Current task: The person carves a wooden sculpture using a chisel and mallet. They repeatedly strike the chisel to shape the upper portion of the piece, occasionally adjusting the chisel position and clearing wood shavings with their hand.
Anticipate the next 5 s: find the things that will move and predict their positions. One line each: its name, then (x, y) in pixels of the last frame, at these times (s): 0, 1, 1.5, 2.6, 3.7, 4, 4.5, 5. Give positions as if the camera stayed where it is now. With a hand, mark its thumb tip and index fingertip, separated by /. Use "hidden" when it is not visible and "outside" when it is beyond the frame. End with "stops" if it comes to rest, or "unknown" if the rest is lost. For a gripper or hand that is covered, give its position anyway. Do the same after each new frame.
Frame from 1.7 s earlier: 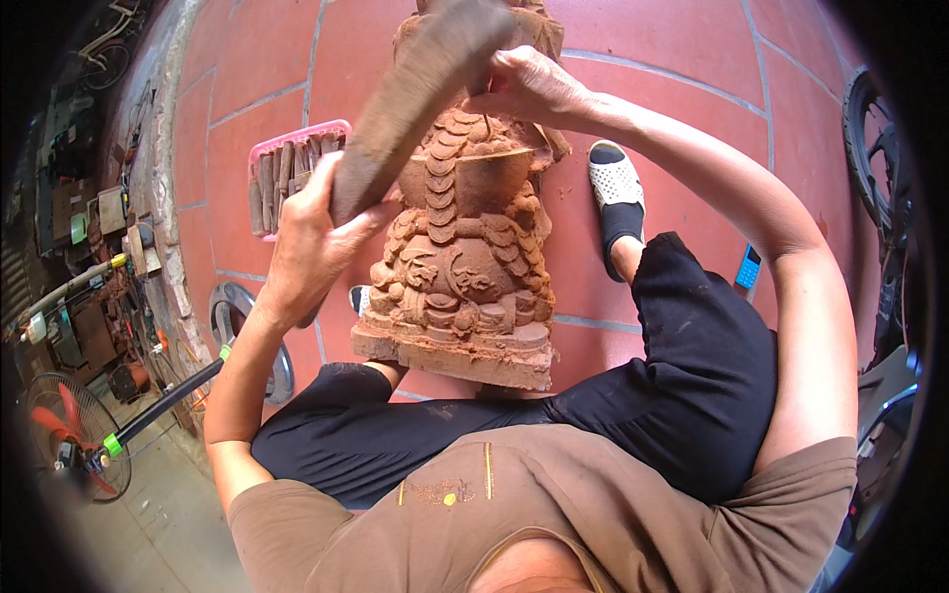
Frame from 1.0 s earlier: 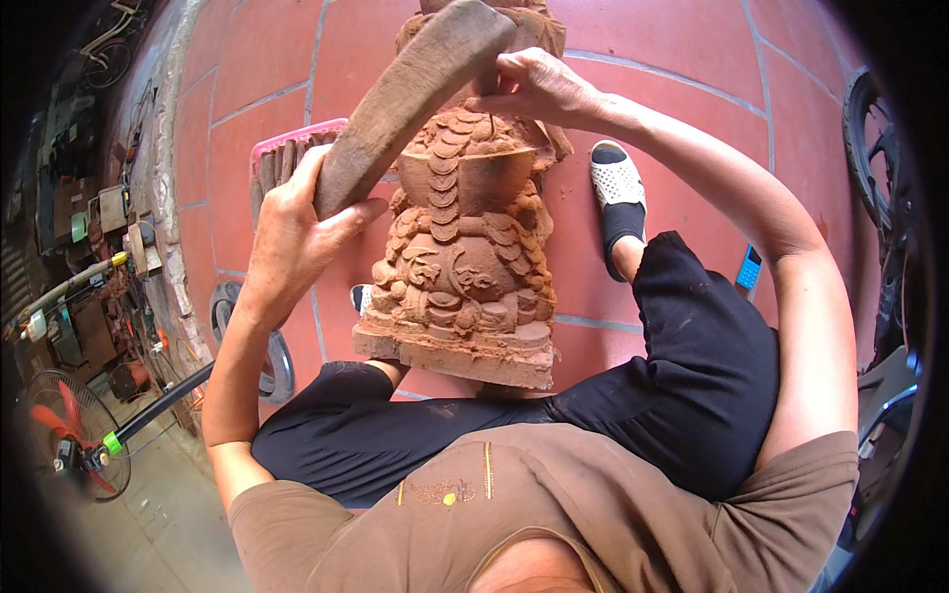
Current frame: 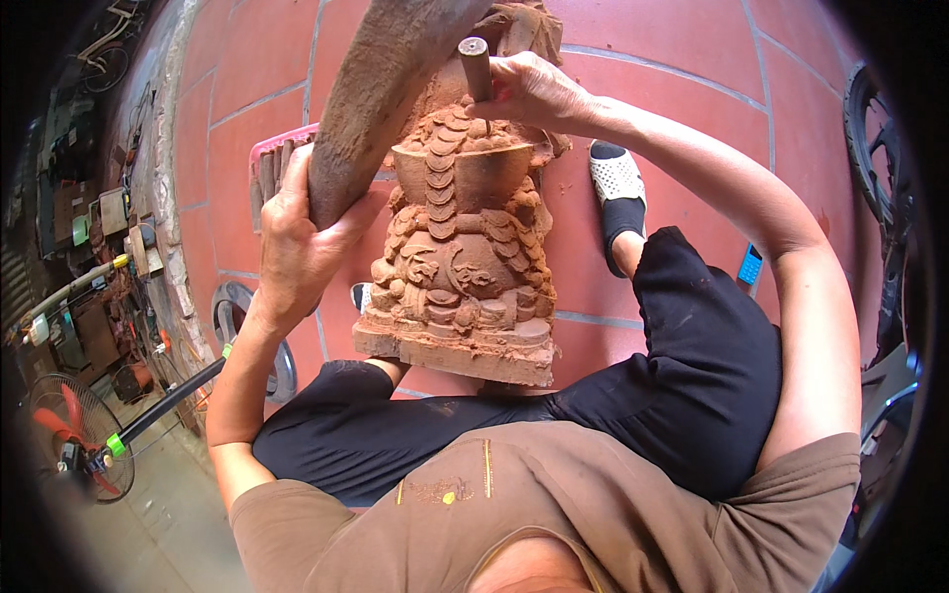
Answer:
long wooden mallet: (360, 116) (356, 134) (370, 130) (368, 135) (338, 121) (363, 128) (347, 128) (373, 128)
wooden-handled chisel: (480, 89) (514, 80) (506, 78) (498, 80) (470, 95) (483, 88) (505, 81) (487, 87)
left hand: (384, 200)/(350, 148) (361, 210)/(341, 173) (372, 211)/(348, 168) (361, 223)/(342, 178) (361, 198)/(331, 156) (362, 204)/(339, 155) (351, 206)/(336, 161) (371, 196)/(351, 148)
right hand: (472, 112)/(479, 96) (507, 106)/(500, 96) (499, 108)/(498, 103) (487, 105)/(485, 97) (469, 125)/(473, 114) (481, 115)/(475, 102) (496, 105)/(491, 97) (482, 109)/(475, 99)

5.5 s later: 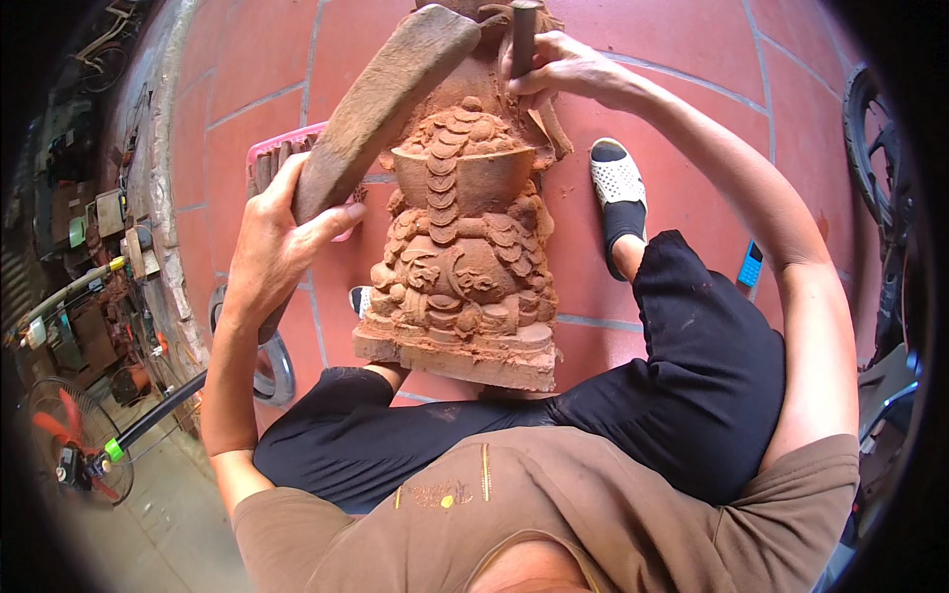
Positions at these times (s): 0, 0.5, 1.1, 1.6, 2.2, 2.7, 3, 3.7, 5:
long wooden mallet: (362, 130) (362, 122) (366, 104) (397, 112) (348, 130) (325, 122) (335, 121) (336, 124) (366, 119)
wooden-handled chisel: (522, 62) (527, 81) (518, 85) (502, 91) (509, 83) (501, 94) (501, 96) (510, 68) (478, 102)
left hand: (357, 210)/(334, 163) (359, 212)/(334, 161) (393, 180)/(365, 127) (402, 177)/(378, 131) (354, 205)/(335, 165) (347, 208)/(320, 144) (355, 210)/(325, 142) (360, 215)/(329, 142) (378, 196)/(344, 132)
right hand: (509, 87)/(505, 80) (508, 99)/(508, 96) (506, 107)/(502, 101) (498, 114)/(496, 108) (503, 110)/(491, 97) (497, 128)/(486, 112) (501, 130)/(495, 116) (491, 100)/(486, 80) (485, 124)/(456, 86)

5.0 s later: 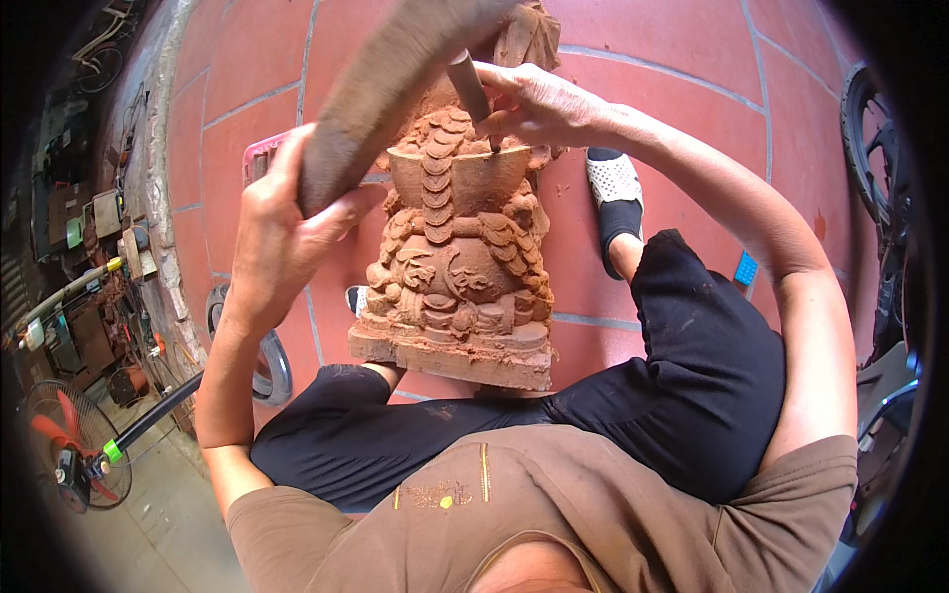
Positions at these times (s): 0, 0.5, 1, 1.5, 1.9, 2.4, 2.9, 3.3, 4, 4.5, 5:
long wooden mallet: (362, 119) (362, 120) (339, 117) (383, 123) (393, 130) (321, 132) (307, 136) (312, 125) (314, 129) (318, 143) (315, 144)
wooden-handled chisel: (474, 101) (475, 101) (501, 81) (496, 96) (501, 100) (498, 71) (463, 96) (441, 104) (438, 104) (537, 65) (513, 69)
left hand: (374, 195)/(340, 132) (369, 192)/(339, 134) (364, 191)/(332, 136) (392, 197)/(361, 139) (382, 196)/(356, 133) (348, 198)/(320, 148) (341, 208)/(308, 150) (342, 213)/(309, 157) (335, 211)/(306, 163) (329, 217)/(305, 177) (331, 224)/(304, 185)
right hand: (481, 123)/(452, 85) (480, 123)/(461, 89) (501, 111)/(486, 82) (498, 126)/(485, 96) (501, 122)/(490, 92) (495, 95)/(480, 64) (466, 123)/(457, 97) (450, 135)/(446, 109) (449, 132)/(442, 108) (521, 84)/(516, 68) (505, 92)/(501, 80)

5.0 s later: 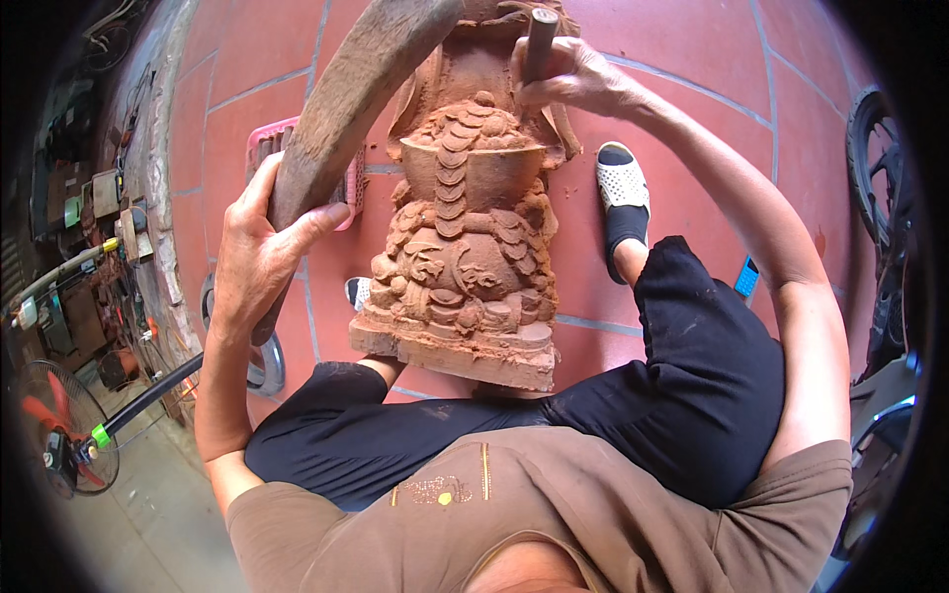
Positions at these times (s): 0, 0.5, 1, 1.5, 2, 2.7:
wooden-handled chisel: (534, 68) (548, 55) (489, 82) (480, 82) (472, 95) (473, 94)
left hand: (344, 211)/(317, 170) (340, 213)/(312, 164) (342, 219)/(314, 171) (343, 220)/(312, 169) (347, 203)/(312, 145) (354, 204)/(323, 144)
right hand: (524, 90)/(521, 78) (525, 77)/(524, 66) (484, 115)/(480, 97) (466, 114)/(466, 96) (466, 125)/(467, 111) (465, 127)/(467, 112)

